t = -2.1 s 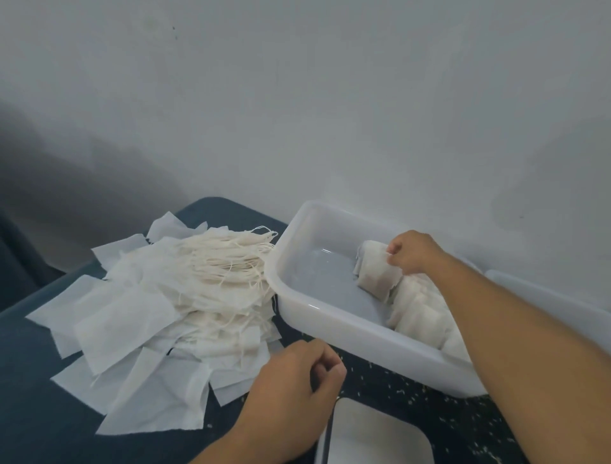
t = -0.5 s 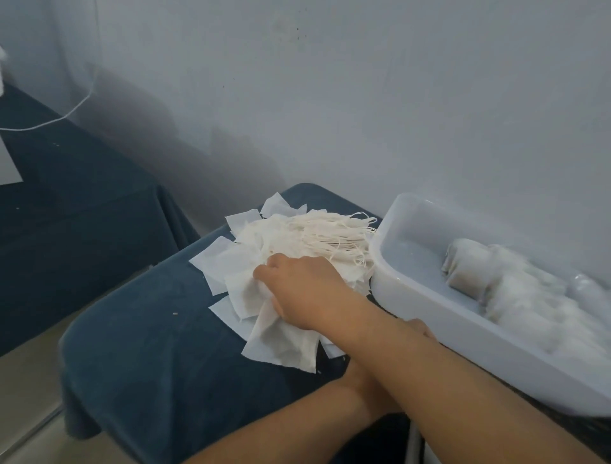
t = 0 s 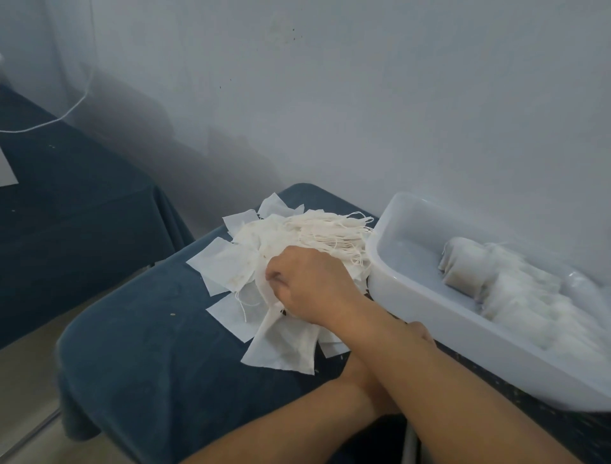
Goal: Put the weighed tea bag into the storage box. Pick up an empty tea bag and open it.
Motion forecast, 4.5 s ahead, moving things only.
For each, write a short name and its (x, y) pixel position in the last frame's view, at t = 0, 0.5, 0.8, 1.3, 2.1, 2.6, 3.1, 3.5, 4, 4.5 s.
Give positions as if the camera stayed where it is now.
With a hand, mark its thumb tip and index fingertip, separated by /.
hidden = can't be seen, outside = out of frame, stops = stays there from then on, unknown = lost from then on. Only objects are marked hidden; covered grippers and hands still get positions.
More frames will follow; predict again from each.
white drawstring tea bag: hidden (445, 298) (488, 390) (467, 408) (462, 362) (505, 370) (513, 397) (500, 383) (496, 368) (498, 405)

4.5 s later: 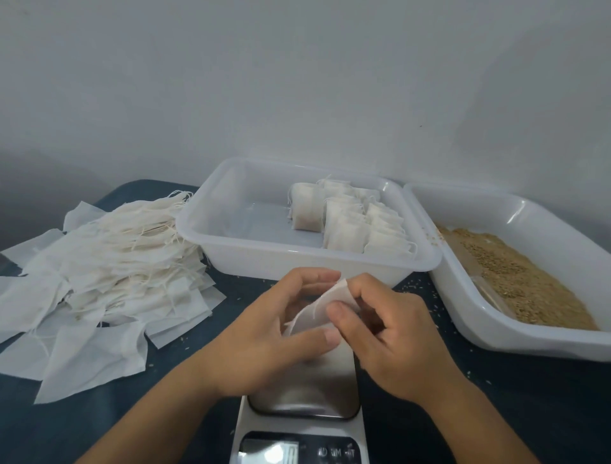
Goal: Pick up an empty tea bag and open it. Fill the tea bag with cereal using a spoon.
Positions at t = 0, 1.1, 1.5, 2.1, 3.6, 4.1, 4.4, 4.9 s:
white drawstring tea bag: (320, 311) (382, 305) (362, 298) (362, 296) (377, 280) (373, 283) (376, 288) (380, 292)
clear plastic scoop: (487, 290) (477, 271) (475, 266) (544, 272) (499, 233) (473, 282) (466, 284) (463, 281)
left hand: (338, 337)/(338, 280) (412, 340)/(406, 319) (385, 318)/(362, 304) (389, 318)/(373, 308) (392, 293)/(380, 280) (390, 296)/(381, 282) (394, 302)/(384, 285) (396, 306)/(385, 289)
right hand: (335, 305)/(337, 313) (470, 269)/(455, 253) (468, 279)/(478, 284) (590, 270)/(603, 277) (556, 260)/(541, 278) (577, 286)/(546, 293) (555, 276)/(530, 283) (559, 268)/(534, 284)

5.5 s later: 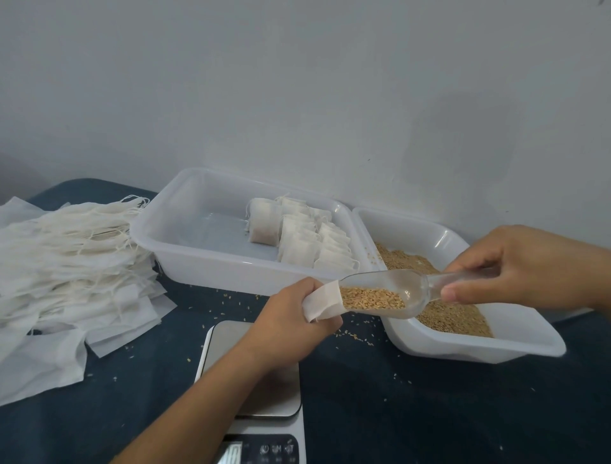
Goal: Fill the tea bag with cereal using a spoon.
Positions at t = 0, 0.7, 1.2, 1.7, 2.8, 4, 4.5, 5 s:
white drawstring tea bag: (323, 302) (315, 293) (299, 284) (293, 294) (280, 302) (254, 344) stops
clear plastic scoop: (388, 294) (383, 292) (365, 240) (296, 188) (307, 215) (308, 245) (322, 242) (312, 245)
left hand: (339, 317)/(331, 304) (334, 305)/(328, 290) (326, 289)/(333, 280) (316, 271)/(338, 278) (269, 295)/(256, 306) (202, 287)/(202, 288) (210, 291)/(210, 295) (217, 296)/(217, 303)
right hand: (455, 283)/(435, 294) (444, 306)/(433, 308) (394, 294)/(391, 298) (311, 265)/(327, 261) (305, 292)/(325, 295) (319, 296)/(324, 294) (333, 287)/(337, 287) (323, 294)/(329, 293)

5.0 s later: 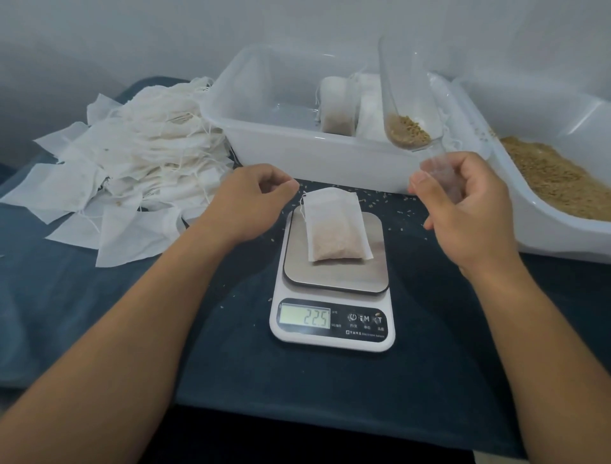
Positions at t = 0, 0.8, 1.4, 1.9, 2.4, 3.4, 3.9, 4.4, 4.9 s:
white drawstring tea bag: (336, 227) (340, 221) (356, 189) (330, 165) (313, 160) (318, 175) (318, 175) (330, 167) (353, 186)
clear plastic scoop: (408, 105) (352, 93) (323, 56) (340, 9) (425, 109) (407, 120) (410, 125) (413, 104) (410, 68)
left hand: (294, 179)/(294, 187) (322, 176)/(320, 179) (358, 223)/(353, 182) (333, 191)/(325, 180) (313, 181)/(304, 176) (316, 191)/(315, 181) (318, 189)/(313, 184) (335, 189)/(321, 183) (354, 210)/(356, 181)
right hand: (420, 168)/(426, 170) (357, 177)/(371, 157) (356, 157)/(372, 133) (377, 91)/(380, 77) (490, 112)/(467, 110) (466, 121)/(471, 120) (469, 122)/(470, 127) (440, 157)/(470, 168) (377, 172)/(403, 148)

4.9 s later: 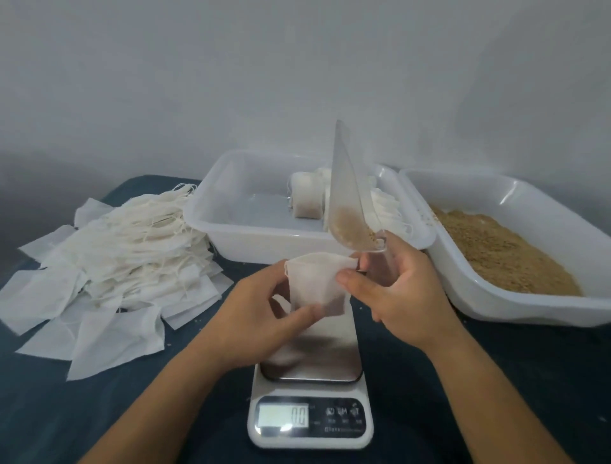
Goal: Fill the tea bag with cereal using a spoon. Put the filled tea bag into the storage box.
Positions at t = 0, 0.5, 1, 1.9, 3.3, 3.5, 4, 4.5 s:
white drawstring tea bag: (318, 283) (319, 321) (313, 321) (314, 318) (306, 201) stops
clear plastic scoop: (350, 196) (336, 226) (348, 218) (375, 194) (408, 207) (400, 212) (387, 219) hidden
left hand: (321, 305)/(321, 277) (309, 307)/(300, 311) (267, 267)/(265, 256) (301, 282)/(297, 295) (302, 185)/(308, 182) (310, 187)/(316, 182) (307, 155)/(308, 140) unknown
right hand: (336, 271)/(352, 258) (340, 295)/(359, 299) (343, 274)/(355, 270) (370, 255)/(377, 256) (413, 244)/(407, 242) (399, 249)/(399, 244) (396, 251)/(401, 238) unknown

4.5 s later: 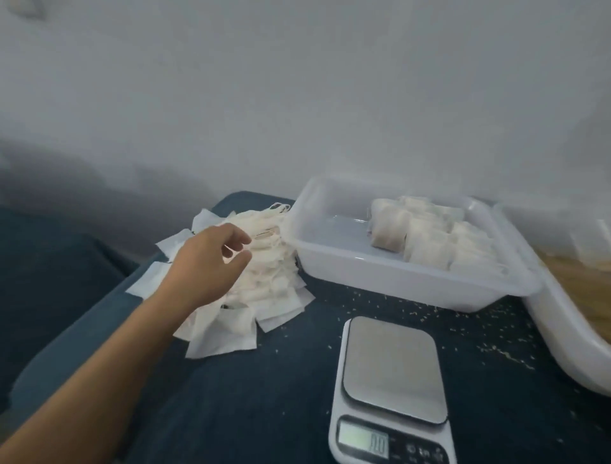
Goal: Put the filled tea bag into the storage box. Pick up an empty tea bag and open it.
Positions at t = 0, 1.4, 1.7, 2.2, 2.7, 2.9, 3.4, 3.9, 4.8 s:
white drawstring tea bag: (223, 331) (256, 319) (374, 310) (389, 337) (402, 338) (412, 329) (410, 327) (437, 311) (433, 311)

